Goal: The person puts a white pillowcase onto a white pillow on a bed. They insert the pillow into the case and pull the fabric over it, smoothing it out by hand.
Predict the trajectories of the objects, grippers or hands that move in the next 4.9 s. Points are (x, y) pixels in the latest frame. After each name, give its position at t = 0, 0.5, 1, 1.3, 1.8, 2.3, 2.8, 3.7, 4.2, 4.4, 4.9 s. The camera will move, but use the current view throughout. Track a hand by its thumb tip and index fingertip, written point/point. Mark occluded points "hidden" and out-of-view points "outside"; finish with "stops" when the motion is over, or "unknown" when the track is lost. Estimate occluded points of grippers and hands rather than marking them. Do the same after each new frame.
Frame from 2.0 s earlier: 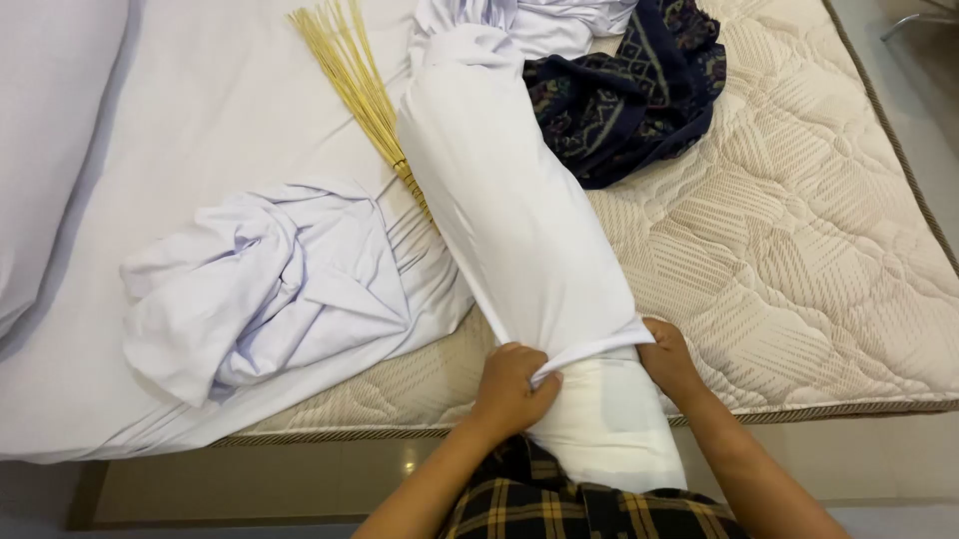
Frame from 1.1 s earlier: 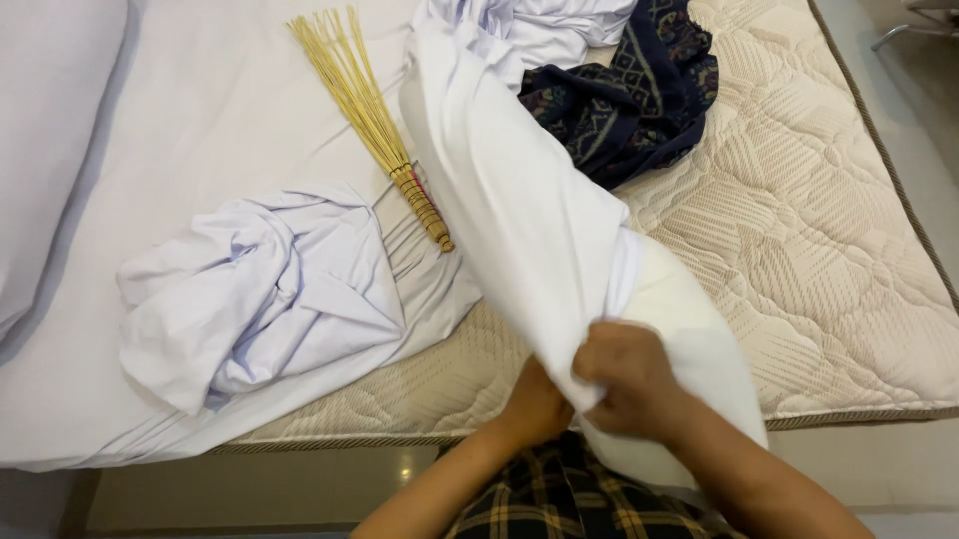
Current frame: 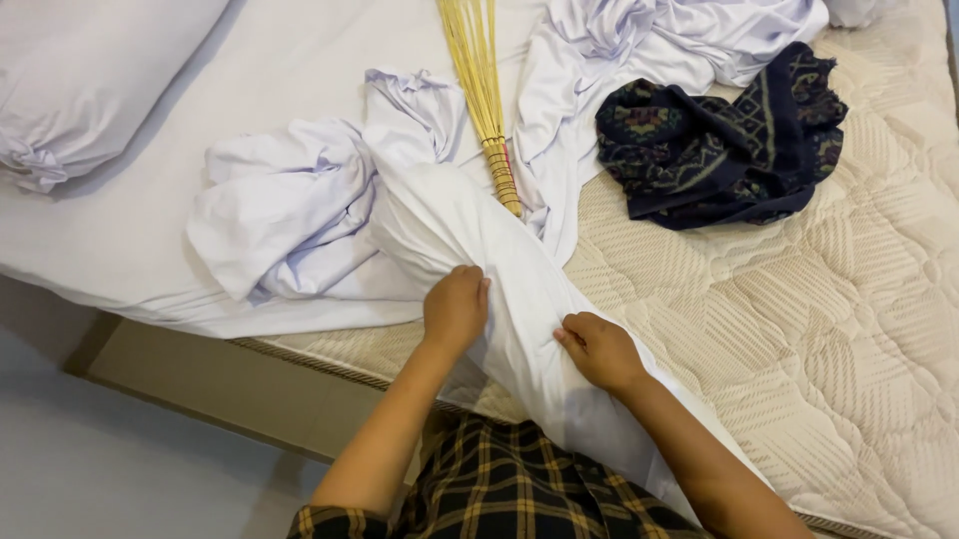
white bolster pillowcase: (506, 296) (519, 299) (493, 331) (488, 323) (487, 320) (485, 324) (492, 318) (494, 319) (487, 307) (498, 315) (516, 321)
long white bolster pillow: (707, 437) (763, 472) (728, 479) (720, 478) (706, 472) (703, 446) (709, 467) (621, 435) (601, 433) (609, 435) (618, 450)
left hand: (487, 282)/(479, 290) (529, 307)/(513, 321) (443, 251)/(428, 257) (443, 234)/(434, 246) (475, 263)/(461, 259) (477, 250)/(469, 259) (486, 267)/(471, 268) (455, 287)/(455, 299) (410, 330)/(424, 335) (426, 317)/(442, 323) (455, 328)/(480, 339)
right hand: (559, 334)/(572, 342) (621, 391)/(633, 401) (552, 448)/(564, 454) (541, 444)/(567, 456) (545, 404)/(551, 405) (514, 305)/(528, 305) (566, 345)/(566, 361) (541, 279)/(539, 274) (536, 269)/(538, 280) (561, 305)/(563, 311) (607, 350)/(613, 347)

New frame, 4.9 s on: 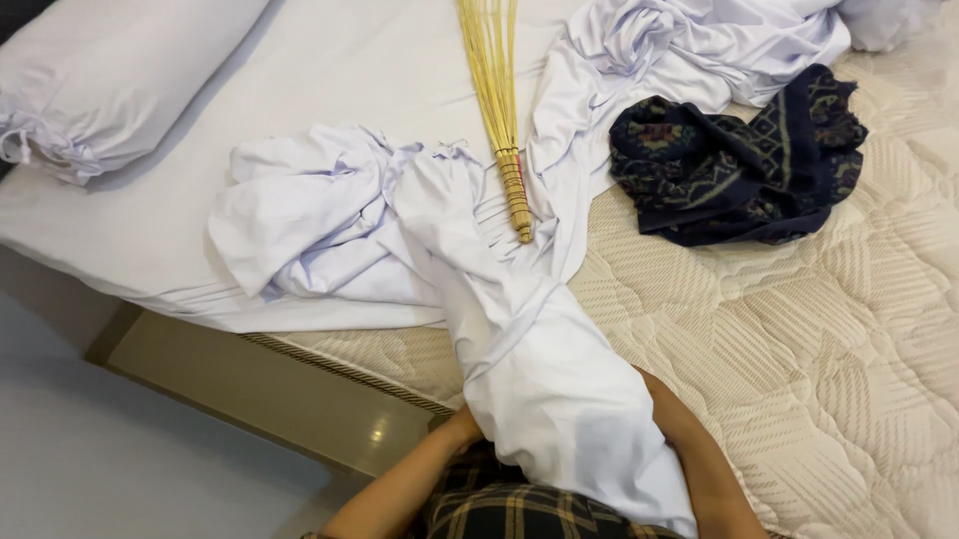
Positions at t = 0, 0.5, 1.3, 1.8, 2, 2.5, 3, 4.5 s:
white bolster pillowcase: (532, 344) (544, 340) (590, 248) (530, 297) (516, 310) (519, 300) (512, 314) (496, 347)
long white bolster pillow: (637, 479) (666, 493) (826, 442) (760, 440) (703, 473) (722, 471) (716, 474) (655, 492)
left hand: (472, 351)/(495, 362) (491, 377)/(508, 369) (551, 286)/(517, 244) (459, 301)/(440, 302) (448, 298)/(445, 305) (537, 375)/(535, 379) (510, 347)/(496, 351) (468, 322)/(464, 334)
right hand: (624, 376)/(629, 372) (645, 364)/(657, 354) (609, 294)/(622, 299) (525, 387)/(531, 381) (496, 410)/(502, 408) (527, 387)/(538, 398) (535, 353)/(528, 344) (524, 307)/(518, 321)

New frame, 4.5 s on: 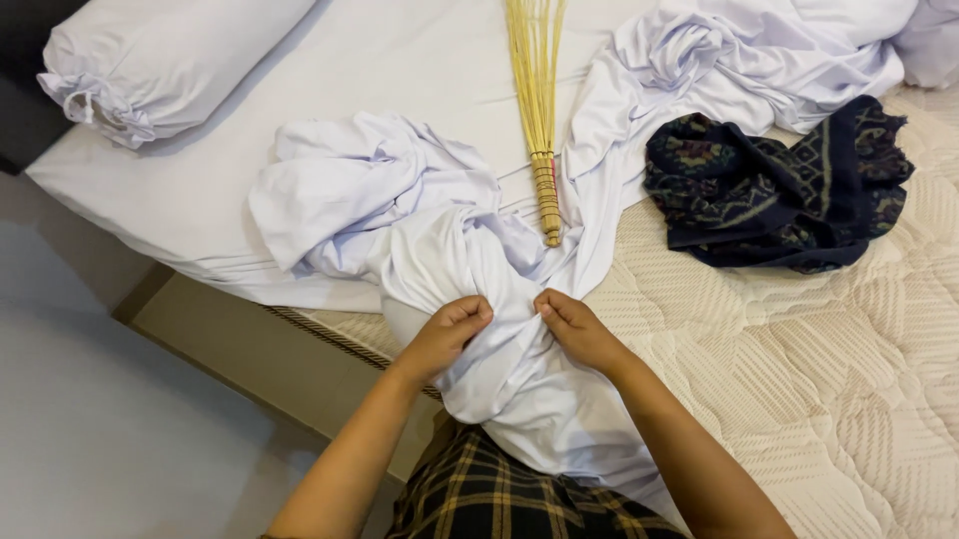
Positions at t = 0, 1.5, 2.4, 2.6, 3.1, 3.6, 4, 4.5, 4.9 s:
white bolster pillowcase: (512, 341) (543, 317) (509, 357) (506, 348) (498, 323) (523, 332) (528, 336) (589, 307) (604, 311)
long white bolster pillow: (659, 502) (737, 505) (734, 508) (741, 512) (740, 496) (748, 504) (754, 503) (789, 510) (797, 504)
left hand: (487, 314)/(482, 325) (548, 348)/(540, 362) (420, 252)/(425, 264) (406, 232)/(415, 229) (399, 257)/(363, 246) (505, 339)/(509, 337) (405, 312)/(406, 311) (545, 306)/(527, 281) (542, 293)/(536, 298)
right hand: (544, 304)/(536, 318) (549, 342)/(571, 298) (517, 427)/(518, 413) (521, 420)/(525, 406) (531, 362)/(531, 310) (538, 368)/(546, 324) (578, 314)/(580, 297) (586, 389)/(608, 333) (610, 372)/(635, 324)

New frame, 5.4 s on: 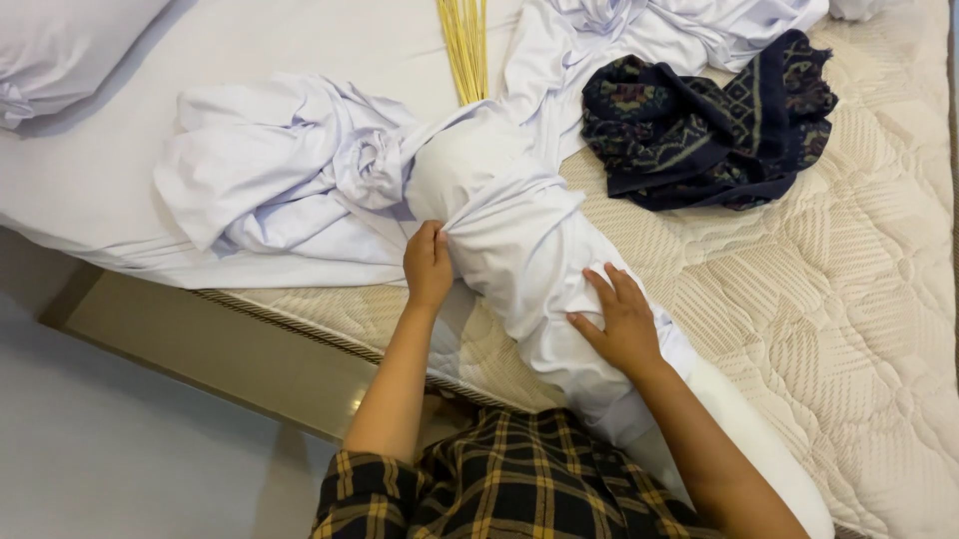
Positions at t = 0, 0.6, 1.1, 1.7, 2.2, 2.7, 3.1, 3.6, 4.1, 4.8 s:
white bolster pillowcase: (532, 255) (536, 256) (501, 275) (494, 275) (525, 284) (502, 263) (507, 267) (514, 270) (555, 248) (543, 231)
long white bolster pillow: (719, 419) (737, 399) (715, 376) (702, 384) (706, 390) (705, 372) (713, 373) (765, 384) (724, 472) (669, 446)
left hand: (443, 231)/(447, 232) (497, 262)/(502, 266) (393, 234)/(379, 222) (384, 230)/(377, 240) (466, 294)/(458, 301) (401, 265)/(382, 255) (454, 311)/(452, 313) (473, 325)/(448, 314) (517, 246)/(461, 220) (583, 291)/(578, 294)
right hand: (568, 318)/(586, 272) (541, 287)/(562, 237) (456, 288)/(462, 254) (451, 300)/(461, 250) (489, 291)/(492, 262) (495, 215)/(499, 215) (518, 213)/(520, 219) (612, 278)/(630, 269) (666, 325)/(642, 331) (602, 355)/(635, 319)

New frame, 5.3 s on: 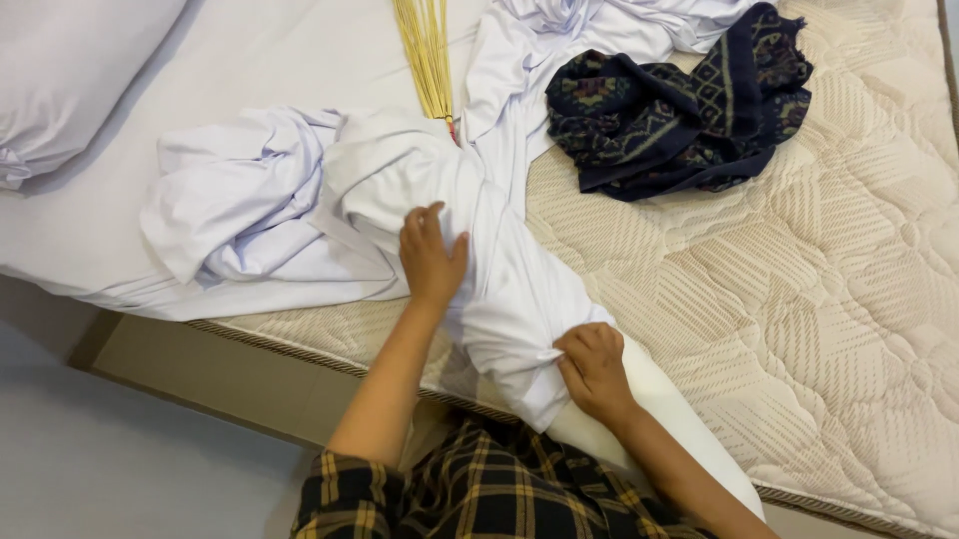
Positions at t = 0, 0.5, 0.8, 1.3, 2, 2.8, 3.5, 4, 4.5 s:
white bolster pillowcase: (477, 255) (465, 236) (464, 258) (444, 245) (461, 276) (487, 270) (520, 263) (528, 144) (511, 140)
long white bolster pillow: (652, 412) (637, 411) (635, 411) (629, 415) (629, 447) (649, 463) (667, 475) (634, 406) (601, 371)
left hand: (465, 237)/(442, 205) (516, 258)/(511, 269) (520, 256)/(517, 216) (527, 289)/(526, 291) (518, 308)/(516, 314) (532, 331)/(528, 328) (501, 330)/(505, 324) (554, 150)/(545, 178) (562, 286)/(557, 260)
right hand: (559, 357)/(552, 350) (541, 357)/(550, 355) (528, 372)/(542, 373) (492, 406)/(500, 387) (556, 300)/(552, 294) (565, 296)/(565, 296) (588, 439)/(614, 359) (653, 271)/(642, 258) (591, 301)/(620, 252)

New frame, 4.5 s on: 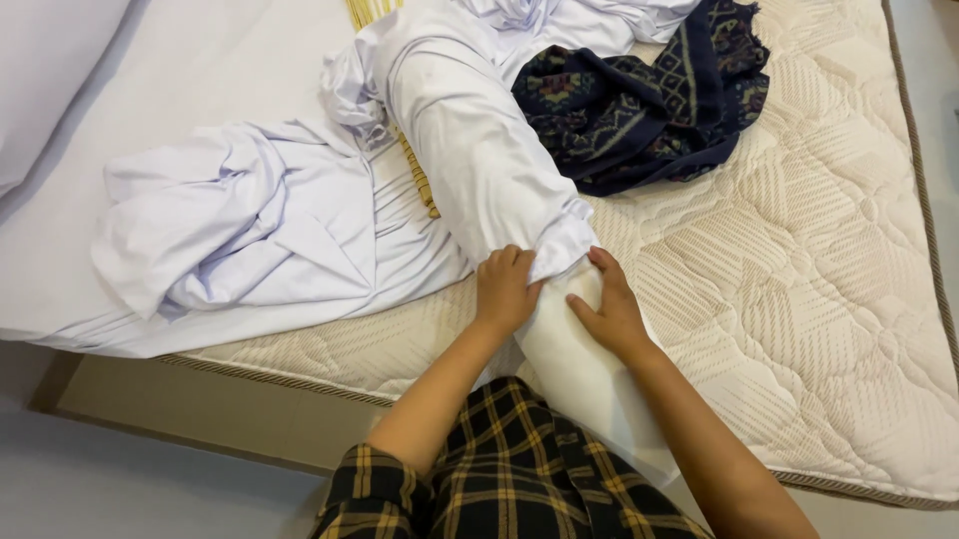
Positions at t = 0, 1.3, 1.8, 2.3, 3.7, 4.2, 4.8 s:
white bolster pillowcase: (477, 142) (498, 202) (509, 201) (436, 287) (368, 285) (346, 279) (347, 307)
long white bolster pillow: (584, 367) (586, 400) (587, 398) (618, 439) (524, 398) (545, 392) (531, 381)
left hand: (540, 285)/(533, 260) (490, 246)/(469, 232) (517, 295)/(509, 303) (476, 381)/(472, 387) (374, 327)/(374, 326) (331, 328)/(321, 333) (251, 211)/(260, 223)
right hand: (569, 298)/(593, 247) (582, 348)/(610, 309) (592, 338)/(614, 297) (621, 358)/(609, 345) (384, 260)/(403, 273) (411, 321)/(427, 340) (409, 276)/(413, 280)

